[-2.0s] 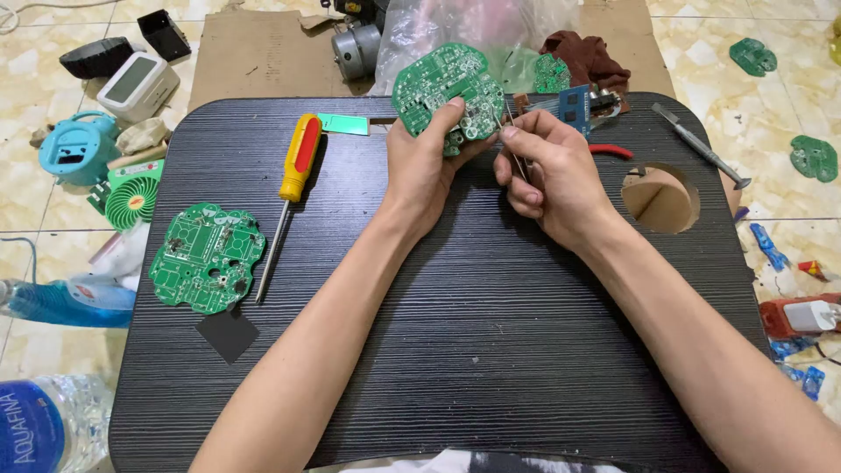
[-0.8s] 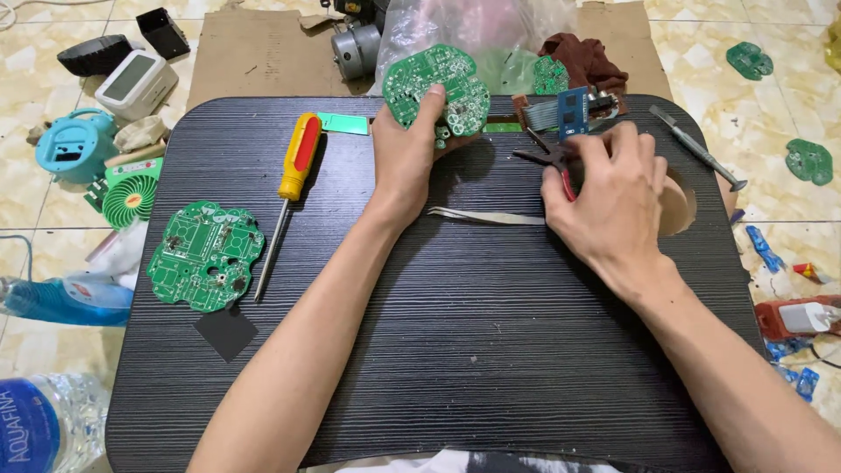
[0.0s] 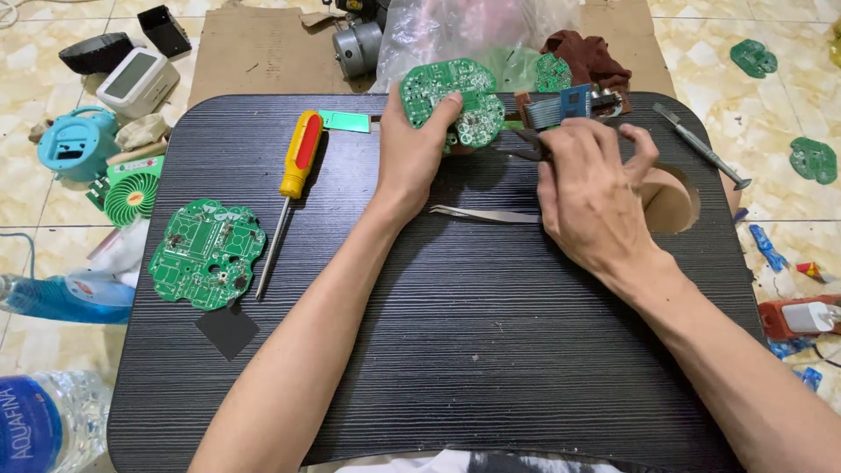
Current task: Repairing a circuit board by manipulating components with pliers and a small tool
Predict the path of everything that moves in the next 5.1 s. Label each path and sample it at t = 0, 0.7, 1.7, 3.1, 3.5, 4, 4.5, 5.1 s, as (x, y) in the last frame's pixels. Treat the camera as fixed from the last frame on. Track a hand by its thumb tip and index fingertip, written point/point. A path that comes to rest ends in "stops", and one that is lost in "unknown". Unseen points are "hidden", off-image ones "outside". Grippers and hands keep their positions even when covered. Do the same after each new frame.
green scalloped circuit board: (452, 102) (455, 119) (457, 123) (459, 119) (461, 122) (463, 123) (459, 122) (456, 111)
red-handled pliers: (541, 148) (514, 157) (509, 158) (520, 162) (523, 165) (528, 170) (530, 169) (542, 160)
left hand: (457, 93)/(432, 73) (458, 108)/(440, 90) (458, 114)/(410, 85) (461, 106)/(454, 109) (470, 112)/(460, 117) (469, 108)/(457, 112) (467, 111)/(456, 117) (460, 97)/(449, 100)
right hand: (550, 164)/(545, 140) (512, 160)/(503, 139) (494, 175)/(515, 154) (501, 176)/(519, 147) (536, 162)/(521, 159) (532, 165)/(520, 153) (533, 164)/(522, 157) (537, 155)/(531, 140)

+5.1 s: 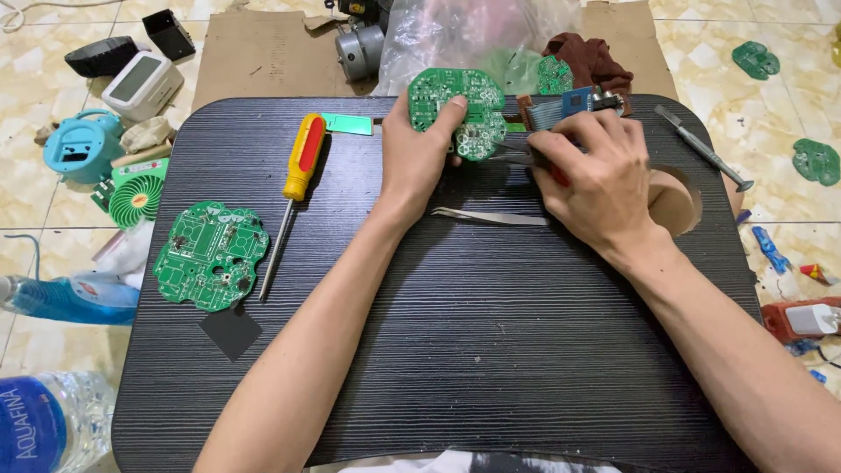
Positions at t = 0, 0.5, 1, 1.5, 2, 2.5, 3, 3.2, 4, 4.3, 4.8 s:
left hand: (462, 98)/(451, 101) (466, 107)/(456, 108) (461, 99)/(451, 98) (461, 99)/(449, 95) (460, 98)/(449, 87) (453, 88)/(449, 84) (450, 92)/(419, 98) (462, 104)/(456, 92) (430, 86)/(458, 89) (440, 84)/(459, 87) (477, 107)/(463, 94)

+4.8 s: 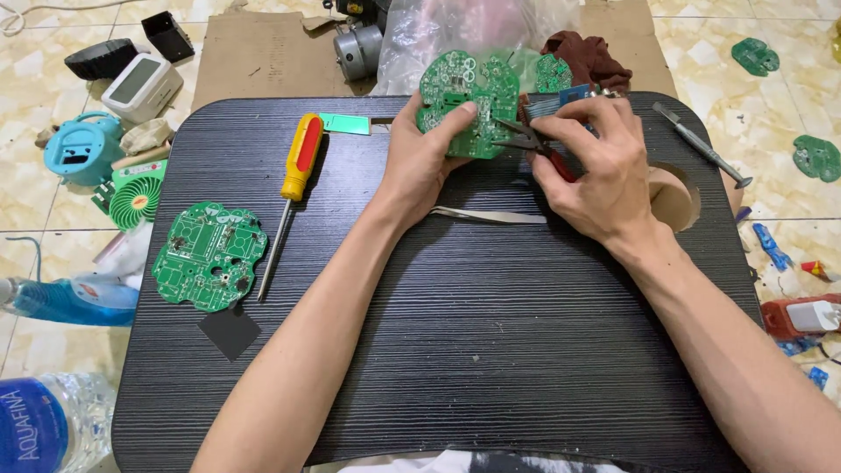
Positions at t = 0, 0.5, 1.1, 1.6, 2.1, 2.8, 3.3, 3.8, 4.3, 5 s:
green scalloped circuit board: (468, 104) (468, 111) (469, 119) (474, 122) (483, 140) (460, 129) (459, 123) (449, 129) (452, 139) (451, 136)
red-handled pliers: (548, 147) (547, 151) (552, 142) (555, 134) (560, 136) (554, 142) (548, 149) (533, 164) (525, 172) (528, 171)
left hand: (474, 104)/(461, 92) (454, 91)/(455, 85) (479, 110)/(447, 91) (483, 110)/(458, 81) (479, 126)/(472, 93) (450, 118)/(433, 102) (454, 111)/(424, 62) (449, 107)/(441, 82) (455, 116)/(453, 91) (451, 116)/(447, 89)
right hand: (536, 151)/(538, 122) (538, 155)/(536, 127) (542, 144)/(538, 120) (541, 137)/(549, 107) (548, 136)/(553, 106) (540, 148)/(548, 117) (539, 154)/(536, 126) (528, 163)/(518, 139) (521, 173)/(512, 156) (526, 172)/(515, 154)

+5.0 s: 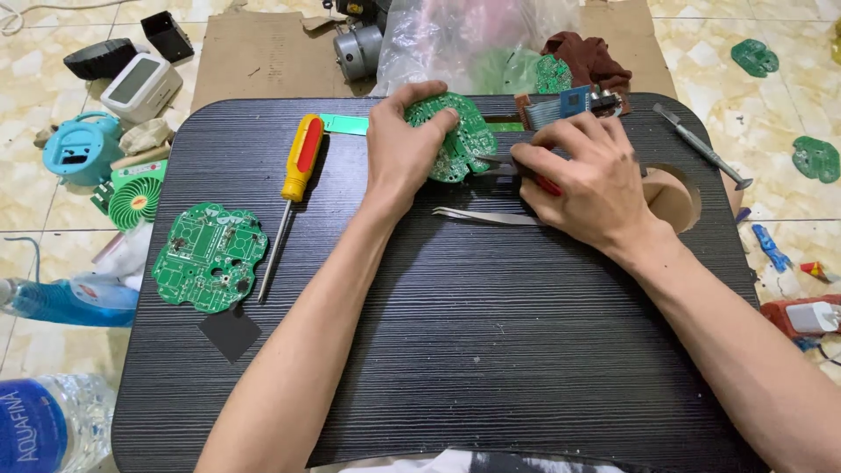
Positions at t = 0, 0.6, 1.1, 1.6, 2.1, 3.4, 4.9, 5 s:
green scalloped circuit board: (451, 135) (450, 135) (446, 135) (440, 128) (441, 129) (434, 121) (422, 116) (423, 118)
red-handled pliers: (527, 169) (522, 171) (518, 169) (525, 162) (523, 167) (530, 167) (599, 211) (599, 211)
left hand: (450, 115)/(446, 88) (444, 114)/(436, 87) (437, 112)/(426, 89) (428, 106)/(412, 85) (428, 106)/(412, 87) (423, 99)/(405, 79) (405, 94)/(388, 77) (406, 96)/(387, 78)
right hand: (526, 170)/(515, 153) (523, 174)/(516, 156) (526, 175)/(517, 161) (527, 166)/(523, 142) (528, 167)/(524, 156) (523, 168)/(527, 145) (508, 153)/(485, 164) (508, 145)/(482, 156)

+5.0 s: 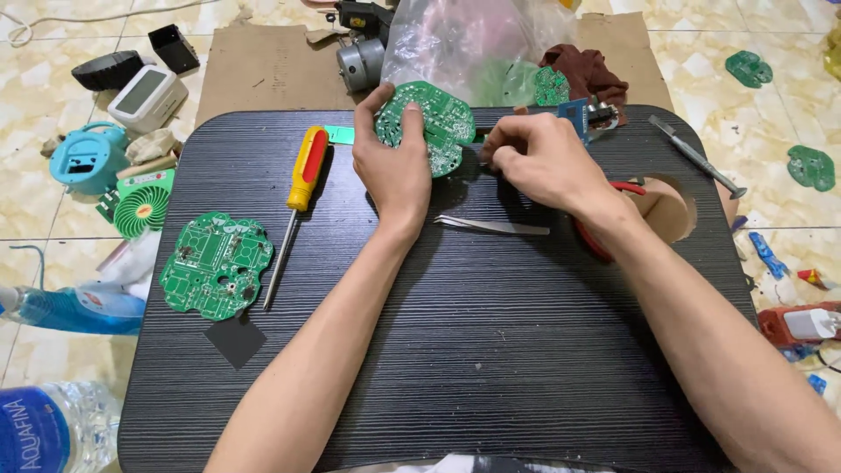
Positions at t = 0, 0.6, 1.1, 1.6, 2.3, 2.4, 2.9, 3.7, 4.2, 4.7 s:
green scalloped circuit board: (426, 127) (432, 131) (438, 130) (451, 124) (462, 114) (460, 115) (454, 122) (476, 120) stops
metal tweezers: (494, 226) (494, 226) (494, 226) (486, 225) (503, 154) (504, 155) (529, 151) (538, 140) stops
left hand: (410, 106)/(391, 89) (419, 110)/(405, 92) (426, 110)/(413, 90) (432, 104)/(420, 85) (467, 115)/(448, 100) (471, 107)/(443, 95) (441, 106)/(430, 105) (462, 111)/(461, 99) (469, 115)/(464, 109) (438, 107)/(451, 96)
right hand: (509, 153)/(483, 164) (501, 135)/(487, 135) (524, 161)/(510, 156) (476, 240)/(487, 214) (492, 161)/(504, 167) (497, 161)/(505, 163) (522, 151)/(529, 153) (519, 132)/(519, 142) stops

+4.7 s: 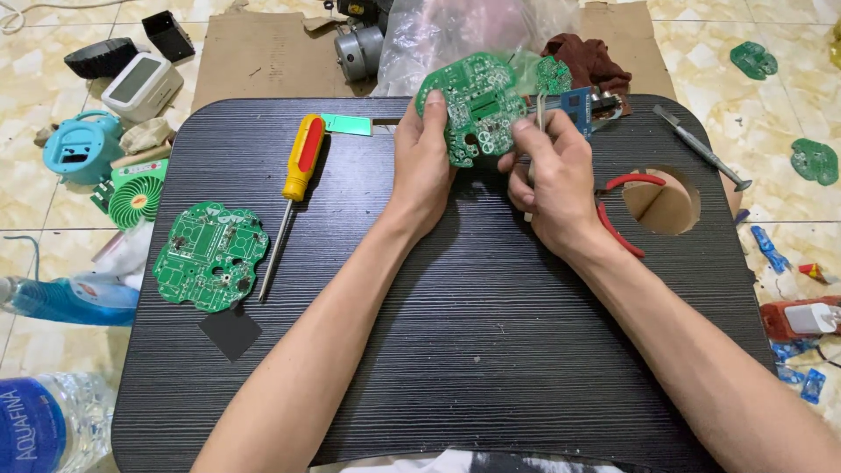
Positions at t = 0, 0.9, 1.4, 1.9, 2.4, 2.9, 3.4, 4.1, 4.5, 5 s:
green scalloped circuit board: (470, 108) (481, 110) (483, 113) (486, 114) (485, 110) (483, 110) (486, 117) (480, 112) stops
metal tweezers: (539, 131) (507, 133) (509, 136) (513, 134) (512, 141) (509, 143) (512, 137) (505, 148) stops
left hand: (437, 94)/(450, 84) (485, 123)/(481, 118) (490, 126)/(484, 124) (498, 129)/(495, 138) (487, 127)/(486, 141) (486, 122)/(486, 136) (492, 128)/(489, 120) (483, 123)/(461, 89) stops
right hand: (519, 122)/(522, 128) (499, 136)/(497, 136) (499, 141)/(505, 145) (499, 135)/(505, 146) (496, 130)/(507, 146) (494, 128)/(507, 146) (496, 135)/(507, 149) (484, 130)/(502, 150) stops

